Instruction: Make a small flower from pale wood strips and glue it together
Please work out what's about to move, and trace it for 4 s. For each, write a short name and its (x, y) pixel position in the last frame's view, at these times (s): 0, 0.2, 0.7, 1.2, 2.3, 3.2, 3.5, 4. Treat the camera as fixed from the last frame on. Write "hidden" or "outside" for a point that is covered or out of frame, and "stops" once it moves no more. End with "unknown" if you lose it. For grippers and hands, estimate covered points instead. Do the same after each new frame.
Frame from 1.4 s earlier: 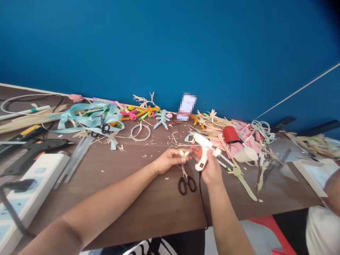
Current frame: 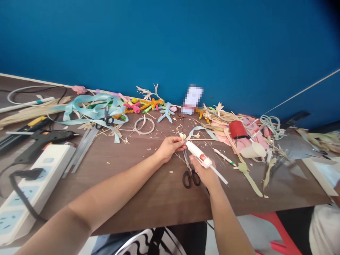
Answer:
white hot glue gun: (199, 154) (199, 154) (201, 154) (200, 154) hidden (199, 138) stops

